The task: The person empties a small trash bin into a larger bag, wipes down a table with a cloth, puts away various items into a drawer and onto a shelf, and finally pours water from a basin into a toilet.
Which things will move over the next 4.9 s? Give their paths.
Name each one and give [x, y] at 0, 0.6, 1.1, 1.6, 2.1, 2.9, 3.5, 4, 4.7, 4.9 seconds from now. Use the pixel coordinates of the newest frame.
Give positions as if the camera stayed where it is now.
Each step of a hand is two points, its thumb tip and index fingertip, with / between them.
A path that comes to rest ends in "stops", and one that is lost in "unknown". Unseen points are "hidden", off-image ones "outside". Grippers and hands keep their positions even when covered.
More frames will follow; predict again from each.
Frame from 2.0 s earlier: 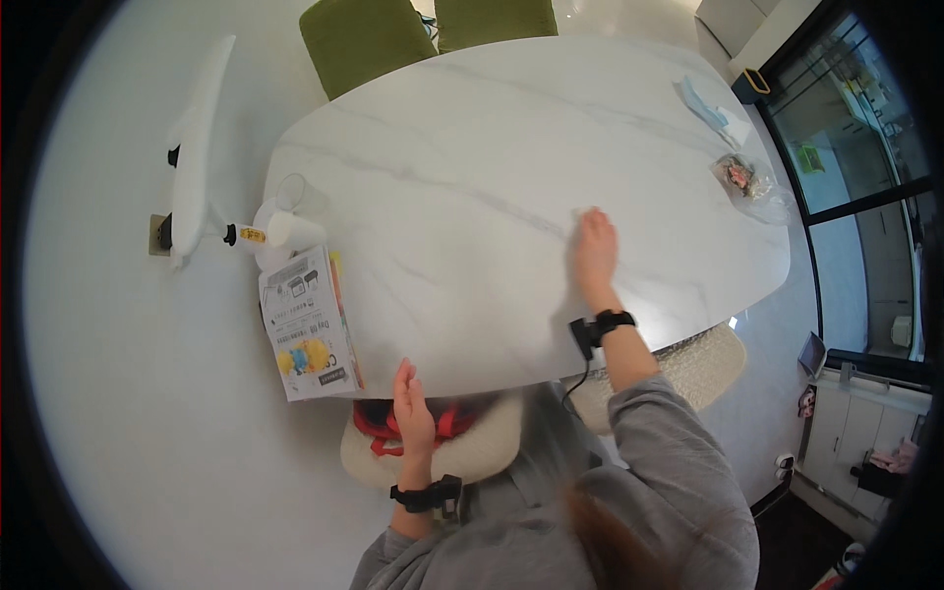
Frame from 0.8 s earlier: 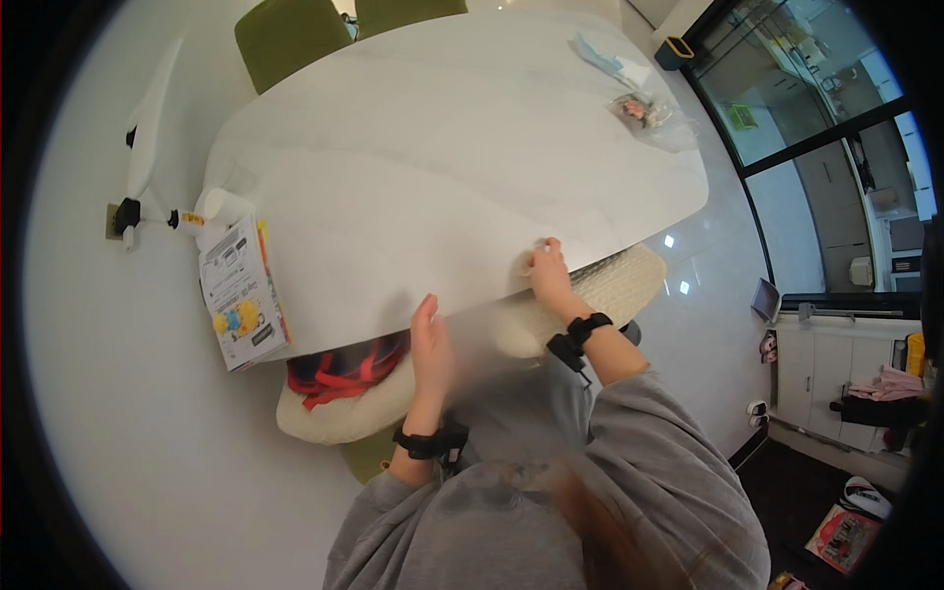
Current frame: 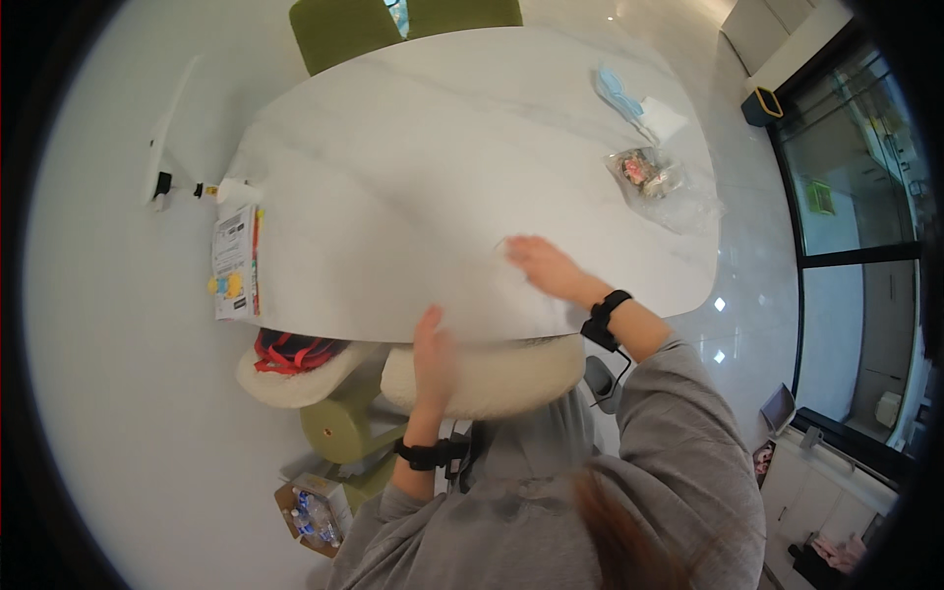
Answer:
white wiping cloth: [509, 249] [568, 186] [563, 161] [558, 138] [568, 240] [636, 299] hidden hidden hidden hidden
clear plastic bag with pink contents: [647, 176] [647, 176] [647, 176] [647, 176] [647, 176] [647, 176] [642, 181] [576, 212] [434, 283] [452, 281]
left hand: [445, 335]/[439, 311] [481, 251]/[474, 236] [437, 238]/[432, 226] [462, 253]/[457, 241] [493, 304]/[489, 283] [579, 297]/[577, 278] [669, 245]/[651, 221] [615, 252]/[599, 219] [468, 267]/[417, 241] [516, 222]/[485, 190]
right hand: [532, 271]/[509, 259] [574, 209]/[567, 189] [423, 206]/[410, 192] [562, 157]/[564, 137] [578, 253]/[565, 241] [642, 267]/[647, 227] [663, 169]/[661, 162] [617, 229]/[598, 231] [565, 242]/[545, 229] [537, 207]/[522, 190]

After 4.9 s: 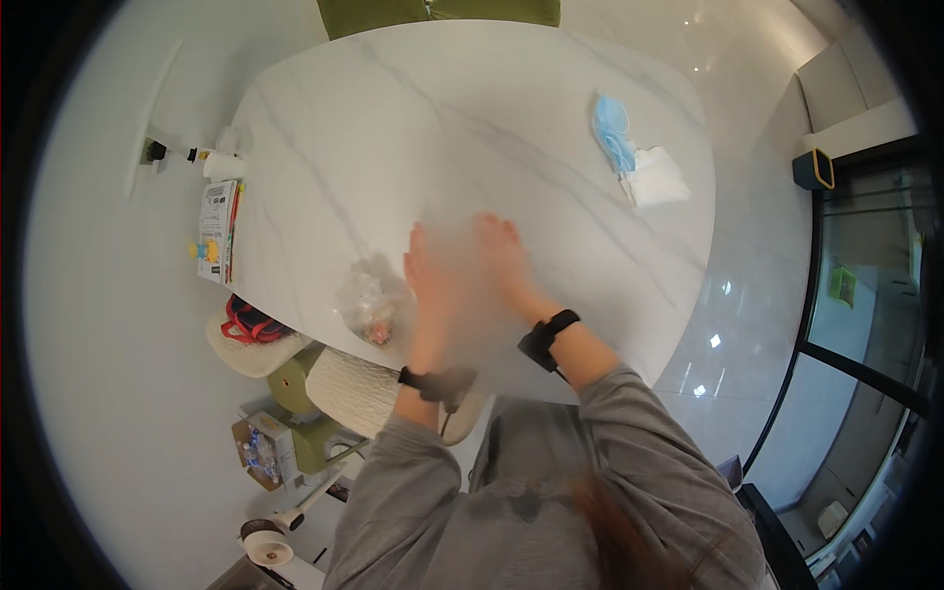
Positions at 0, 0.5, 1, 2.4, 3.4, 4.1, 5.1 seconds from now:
white wiping cloth: hidden hidden [567, 168] [645, 334] [669, 325] [703, 333] [609, 306]
blue face masks and white tissue: [631, 156] [631, 156] [631, 156] [631, 156] [631, 156] [622, 151] [523, 322]
left hand: [461, 263]/[430, 228] [485, 293]/[468, 237] [473, 297]/[455, 249] [561, 326]/[550, 292] [568, 319]/[559, 287] [626, 205]/[626, 166] [508, 333]/[492, 305]
right hand: [487, 252]/[475, 231] [451, 238]/[440, 221] [560, 193]/[568, 169] [628, 352]/[635, 329] [673, 338]/[675, 318] [707, 348]/[707, 328] [621, 322]/[606, 306]

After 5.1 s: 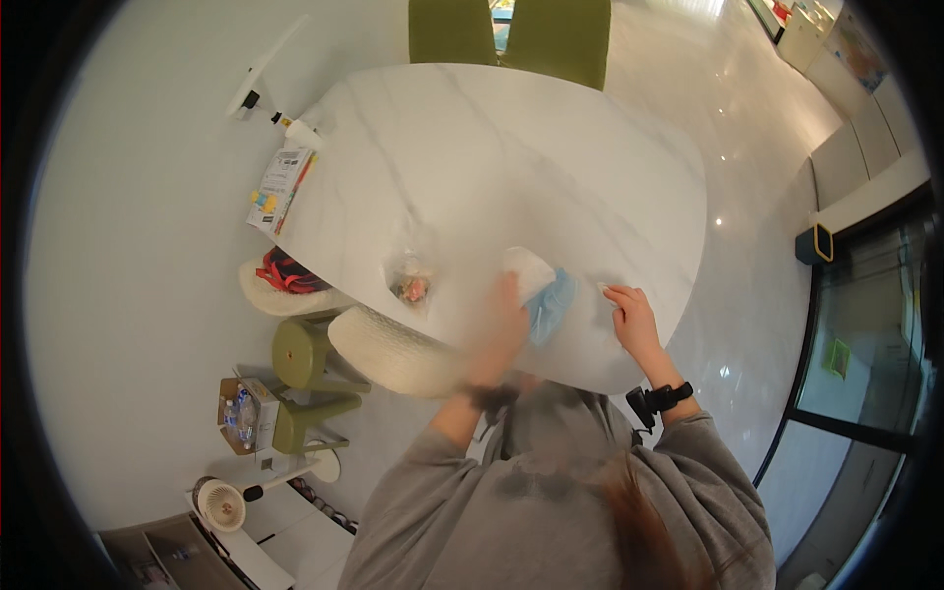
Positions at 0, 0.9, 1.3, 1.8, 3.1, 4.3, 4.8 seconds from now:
white wiping cloth: [611, 295] [623, 306] [646, 333] [762, 396] [814, 193] [824, 69] [830, 53]
blue face masks and white tissue: [540, 292] [468, 261] [457, 287] [455, 283] [455, 283] hidden hidden
left hand: [524, 309]/[515, 281] [496, 299]/[473, 267] [508, 313]/[481, 294] [701, 349]/[687, 319] [769, 193]/[755, 182] [815, 60]/[815, 63] [826, 52]/[825, 49]
right hand: [620, 310]/[608, 294] [628, 336]/[626, 311] [647, 364]/[647, 338] [764, 407]/[771, 385] [819, 200]/[814, 189] [831, 78]/[827, 77] [833, 54]/[831, 54]

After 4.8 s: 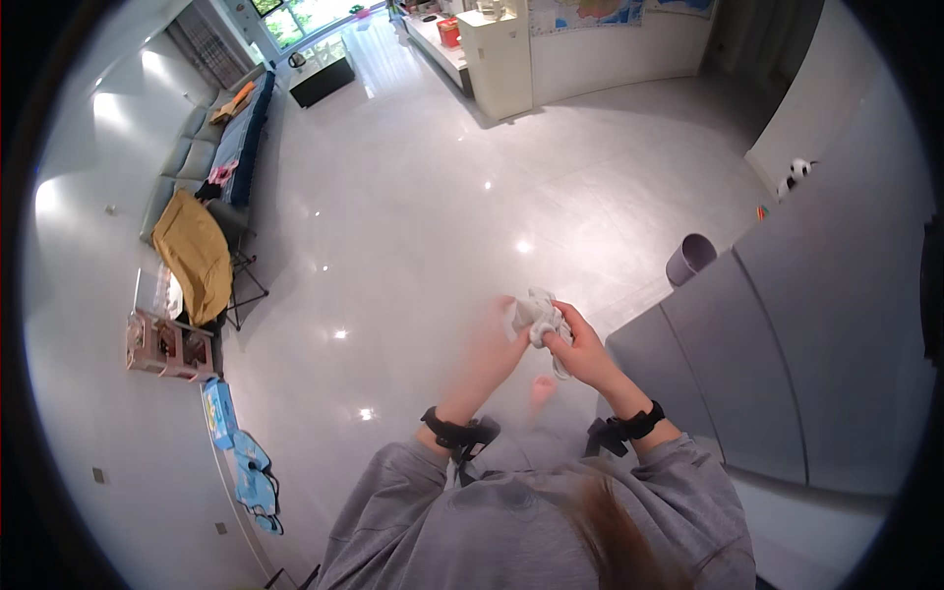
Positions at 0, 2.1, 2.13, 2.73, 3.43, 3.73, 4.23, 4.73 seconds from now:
white wiping cloth: [537, 316] [702, 32] [701, 29] [741, 30] [780, 49] [798, 60] [826, 87] [841, 113]
left hand: [524, 327]/[517, 306] [696, 22]/[695, 25] [698, 23]/[698, 26] [742, 29]/[741, 30] [780, 48]/[780, 49] [799, 57]/[798, 58] [825, 83]/[826, 84] [841, 112]/[841, 112]
right hand: [547, 335]/[546, 305] [717, 42]/[719, 42] [722, 45]/[723, 45] [799, 44]/[803, 37] [812, 56]/[816, 50] [798, 63]/[798, 66] [827, 88]/[826, 89] [844, 117]/[843, 115]

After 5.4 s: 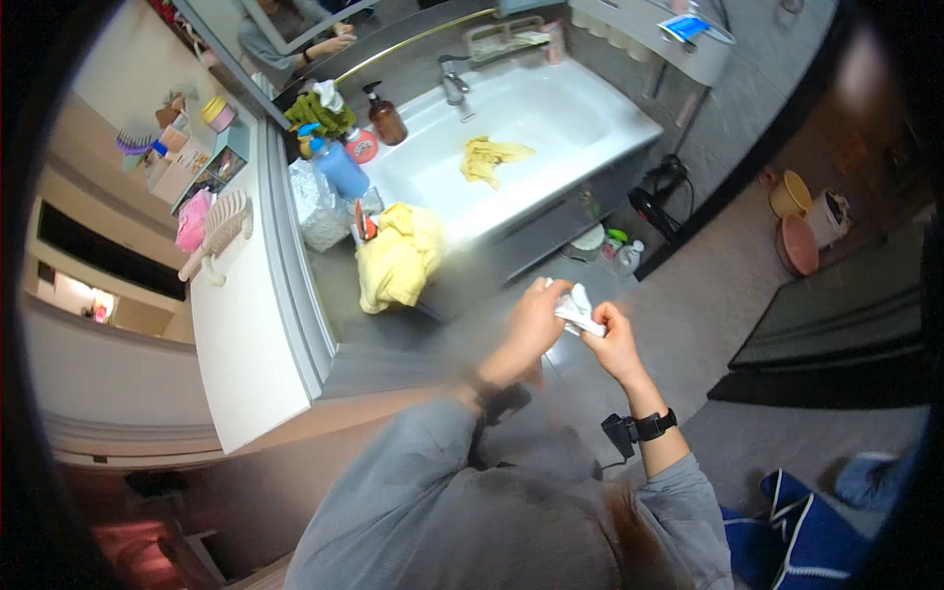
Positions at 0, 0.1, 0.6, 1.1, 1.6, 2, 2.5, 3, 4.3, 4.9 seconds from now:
white wiping cloth: [577, 311] [576, 281] [513, 211] [508, 197] [514, 154] [530, 149] [523, 160] [523, 184] [528, 205] [412, 239]
pale yellow towel: [400, 257] [400, 257] [400, 257] [400, 257] [400, 257] [400, 257] [400, 257] [400, 257] [390, 254] [407, 329]
left hand: [557, 310]/[565, 293] [560, 292]/[575, 274] [505, 227]/[499, 222] [488, 216]/[494, 217] [455, 188]/[448, 181] [417, 203]/[414, 197] [475, 199]/[463, 189] [485, 204]/[483, 215] [434, 236]/[408, 231] [383, 348]/[371, 342]
right hand: [583, 332]/[596, 327] [586, 304]/[598, 302] [526, 229]/[532, 222] [523, 191]/[511, 181] [525, 151]/[509, 140] [545, 142]/[532, 129] [531, 159]/[527, 150] [566, 173]/[560, 167] [531, 214]/[521, 204] [409, 255]/[410, 240]

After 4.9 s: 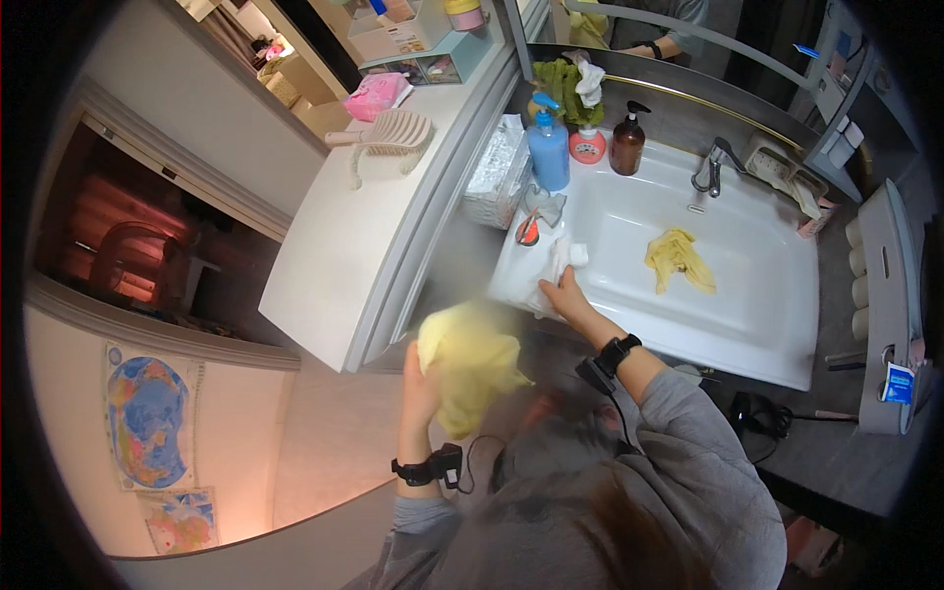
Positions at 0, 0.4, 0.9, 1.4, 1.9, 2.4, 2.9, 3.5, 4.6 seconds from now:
pale yellow towel: [472, 361] [518, 346] [666, 466] outside hidden hidden hidden hidden hidden
left hand: [441, 358]/[438, 342] [490, 336]/[490, 321] [648, 437]/[660, 436] outside unknown
right hand: [540, 283]/[554, 266] [546, 317]/[535, 298] [686, 493]/[689, 487] outside unknown

